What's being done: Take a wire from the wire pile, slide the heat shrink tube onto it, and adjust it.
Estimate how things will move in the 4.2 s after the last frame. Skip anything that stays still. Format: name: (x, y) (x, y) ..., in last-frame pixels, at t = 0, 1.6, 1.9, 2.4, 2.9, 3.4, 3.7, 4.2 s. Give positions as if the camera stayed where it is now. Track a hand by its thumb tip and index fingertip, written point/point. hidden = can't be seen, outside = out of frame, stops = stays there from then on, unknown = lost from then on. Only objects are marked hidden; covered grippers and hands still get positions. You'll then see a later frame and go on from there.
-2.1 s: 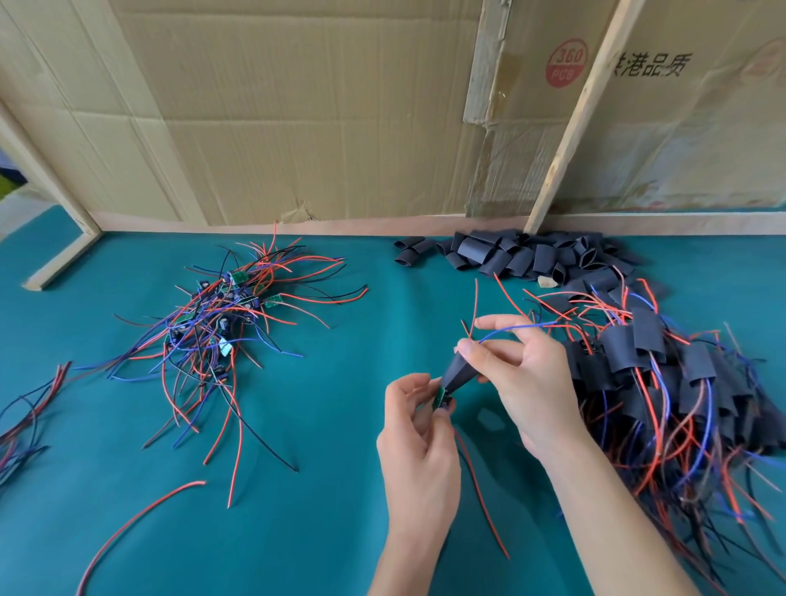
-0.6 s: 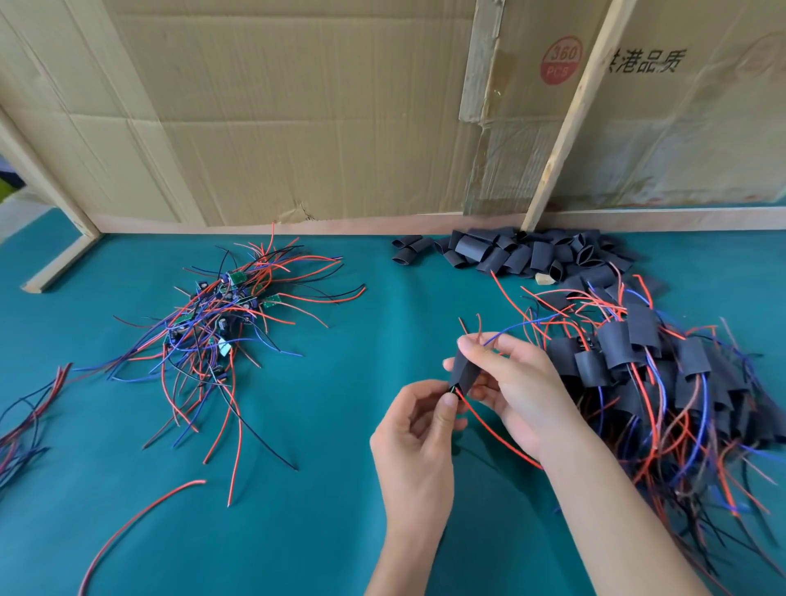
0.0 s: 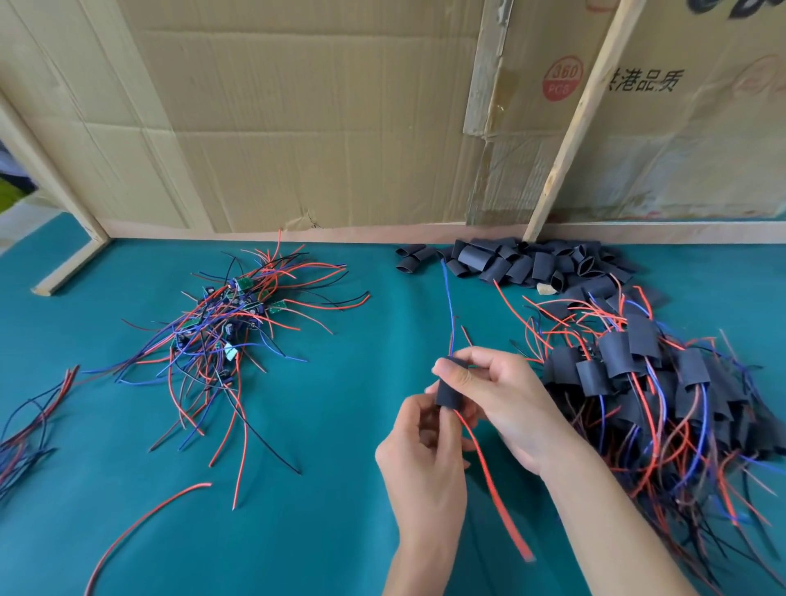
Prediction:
small circuit board with red, blue and black wires: (278, 307) (300, 322) (356, 366) (410, 405) (418, 406) (398, 402) (395, 407) (403, 403)
black heat shrink tube: hidden hidden hidden hidden hidden (427, 376) (419, 394) (424, 378)
left hand: (444, 411)/(455, 404) (436, 393)/(439, 371) (395, 390)/(396, 369) (427, 401)/(431, 388) (431, 406)/(438, 387) (412, 392)/(419, 382) (404, 401)/(419, 383) (405, 394)/(421, 384)
right hand: (439, 362)/(440, 378) (373, 322)/(386, 331) (430, 398)/(439, 407) (447, 371)/(443, 361) (467, 286)/(477, 286) (421, 384)/(434, 364) (423, 390)/(436, 393) (417, 412)/(438, 400)

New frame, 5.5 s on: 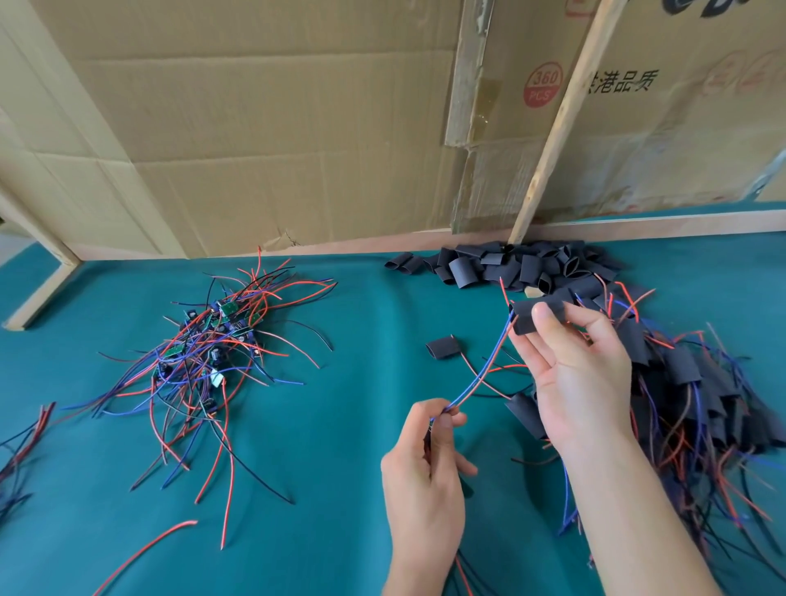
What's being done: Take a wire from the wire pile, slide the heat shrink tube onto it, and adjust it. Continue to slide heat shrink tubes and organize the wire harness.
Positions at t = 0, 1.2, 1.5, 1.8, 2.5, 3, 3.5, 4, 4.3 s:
small circuit board with red, blue and black wires: (432, 430) (429, 431) (431, 431) (435, 413) (486, 364) hidden hidden hidden hidden
black heat shrink tube: (537, 315) (511, 322) (446, 387) (442, 388) (487, 359) hidden hidden hidden hidden
small circuit board with red, blue and black wires: hidden hidden hidden hidden hidden hidden hidden (337, 400) (371, 411)
left hand: (439, 415)/(460, 416) (435, 412)/(456, 414) (438, 413)/(440, 402) (425, 428)/(422, 381) (438, 409)/(453, 416) (428, 417)/(443, 420) (417, 415)/(423, 418) (362, 406)/(382, 389) (375, 411)/(388, 396)
right hand: (539, 311)/(549, 310) (519, 322)/(521, 311) (439, 392)/(444, 362) (434, 392)/(443, 372) (466, 349)/(472, 343) (415, 318)/(422, 310) (293, 347)/(306, 361) (418, 387)/(437, 413) (456, 515)/(474, 533)

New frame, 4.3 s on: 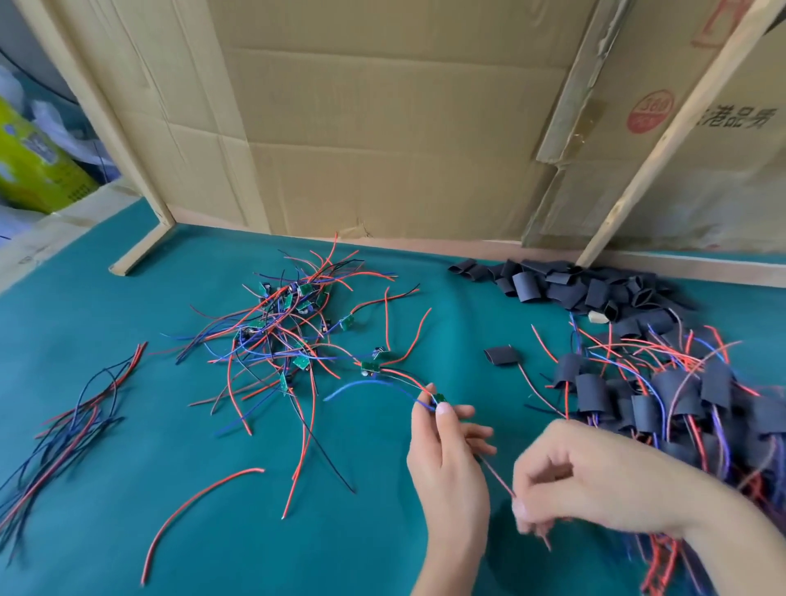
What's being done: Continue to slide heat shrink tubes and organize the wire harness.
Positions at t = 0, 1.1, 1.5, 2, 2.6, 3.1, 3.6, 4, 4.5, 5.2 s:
small circuit board with red, blue and black wires: (437, 403) (472, 430) (478, 430) (477, 435) (479, 420) (497, 411) (500, 416) (505, 420) (501, 420) (718, 386)
black heat shrink tube: (501, 355) (551, 292) (526, 286) (538, 288) (491, 390) (515, 390) (514, 397) (513, 408) (502, 415) (717, 390)
left hand: (436, 405)/(451, 393) (478, 410)/(492, 391) (489, 414)/(504, 397) (488, 415)/(504, 395) (485, 416)/(480, 393) (467, 434)/(495, 430) (501, 427)/(498, 424) (495, 432)/(501, 427) (491, 420)/(504, 431) (487, 427)/(504, 439)
right hand: (518, 516)/(533, 537) (575, 277)/(577, 277) (545, 267)/(548, 273) (551, 272)/(559, 277) (486, 373)/(530, 332) (519, 379)/(526, 372) (519, 380)/(521, 379) (516, 383)/(516, 387) (497, 393)/(504, 400) (730, 340)/(718, 342)

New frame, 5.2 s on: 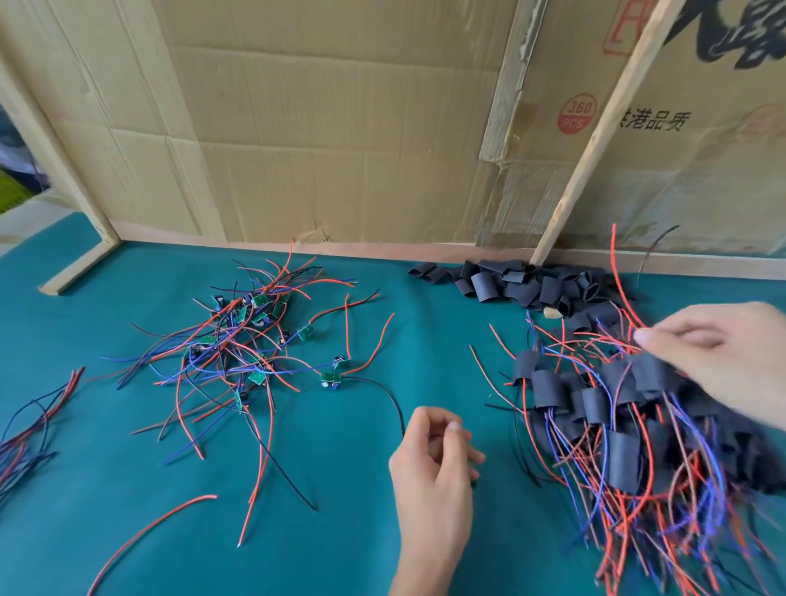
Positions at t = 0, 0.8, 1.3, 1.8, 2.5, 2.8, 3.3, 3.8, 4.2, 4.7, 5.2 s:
small circuit board with red, blue and black wires: (341, 364) (371, 327) (430, 417) (426, 431) (418, 427) (423, 428) (428, 431) (437, 436) (479, 421) (464, 416) (472, 420)
black heat shrink tube: (485, 286) (485, 286) (485, 286) (472, 326) (444, 412) (447, 413) (534, 317) (456, 393) (510, 366) (482, 395) (477, 403)
left hand: (449, 425)/(464, 436) (420, 413)/(438, 414) (422, 404)/(454, 420) (434, 410)/(450, 415) (418, 411)/(439, 415) (427, 411)/(451, 414) (430, 409)/(456, 413) (441, 419)/(463, 423) (478, 432)/(479, 424) (460, 428)/(460, 415) (463, 434)/(456, 422)
right hand: (661, 325)/(654, 327) (382, 336)/(363, 329) (475, 412)/(442, 400) (479, 311)/(483, 298) (437, 423)/(469, 408) (439, 430)/(436, 401) (547, 307)/(556, 304) (451, 384)/(464, 368) (520, 356)/(524, 351) (481, 381)/(488, 366) (468, 386)/(481, 384)

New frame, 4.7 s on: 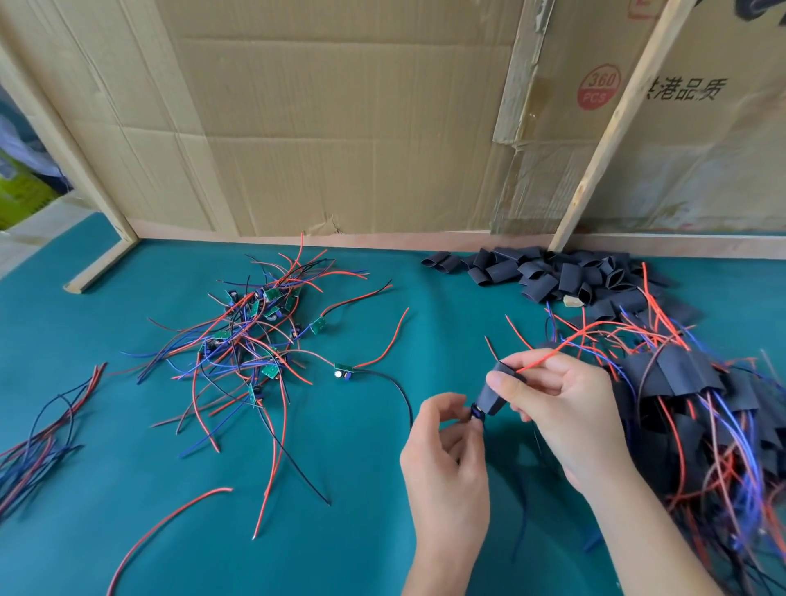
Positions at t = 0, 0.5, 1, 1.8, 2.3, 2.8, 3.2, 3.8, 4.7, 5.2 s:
small circuit board with red, blue and black wires: (478, 412) (486, 416) (505, 389) hidden hidden hidden hidden hidden hidden hidden
small circuit board with red and black wires: (343, 372) (343, 372) (343, 372) (355, 364) (468, 346) (450, 434) (448, 428) (449, 426) (450, 434) (448, 434)
black heat shrink tube: hidden hidden hidden hidden hidden hidden hidden (477, 401) (633, 353) (605, 341)
left hand: (474, 423)/(474, 410) (477, 430)/(470, 417) (482, 414)/(473, 417) (432, 444)/(428, 430) (424, 401)/(451, 398) (458, 410)/(469, 397) (459, 408)/(465, 388) (461, 411)/(481, 392) stops
right hand: (495, 376)/(503, 360) (482, 380)/(495, 378) (482, 370)/(505, 350) (352, 377)/(353, 363) (472, 348)/(464, 345) (513, 289)/(510, 281) (532, 279)/(537, 279) (471, 395)/(471, 378) (635, 377)/(659, 335) (633, 351)/(636, 318)

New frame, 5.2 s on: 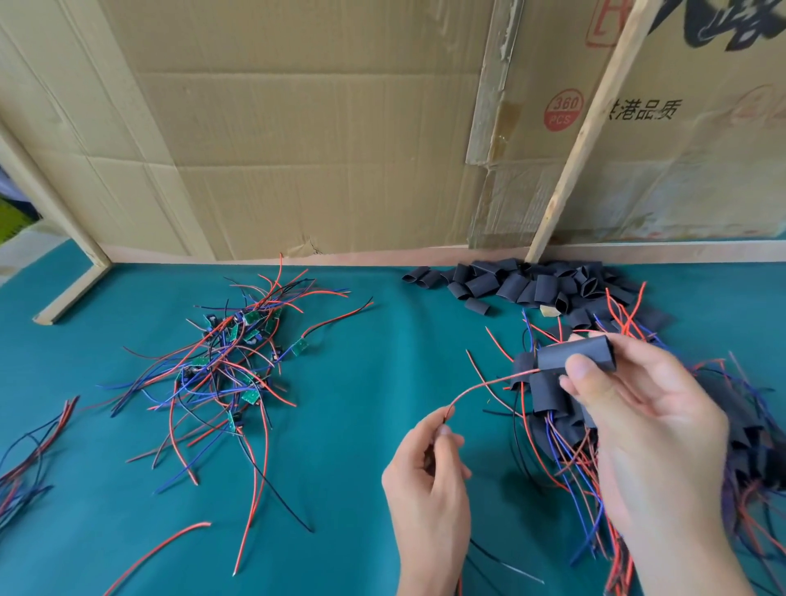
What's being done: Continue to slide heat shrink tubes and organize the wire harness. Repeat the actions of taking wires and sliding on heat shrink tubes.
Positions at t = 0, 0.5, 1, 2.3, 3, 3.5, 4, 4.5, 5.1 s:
small circuit board with red and black wires: (431, 455) (433, 456) (460, 433) (474, 434) hidden hidden hidden hidden hidden
black heat shrink tube: (575, 356) (523, 383) (482, 402) (478, 428) hidden hidden hidden hidden hidden
small circuit board with red, blue and black wires: (249, 396) (249, 396) (249, 396) (249, 396) (249, 396) (249, 396) (322, 341) (409, 414) (439, 408)
left hand: (440, 430)/(460, 413) (443, 432)/(463, 409) (456, 456)/(464, 407) (478, 428)/(485, 442) (477, 431)/(485, 451) unknown
right hand: (600, 367)/(604, 332) (531, 397)/(533, 372) (475, 400)/(486, 387) (464, 416)/(473, 418) (643, 276)/(645, 261) (271, 399)/(288, 401) (400, 324)/(414, 345) (465, 552)/(488, 554) (470, 318)/(466, 305)

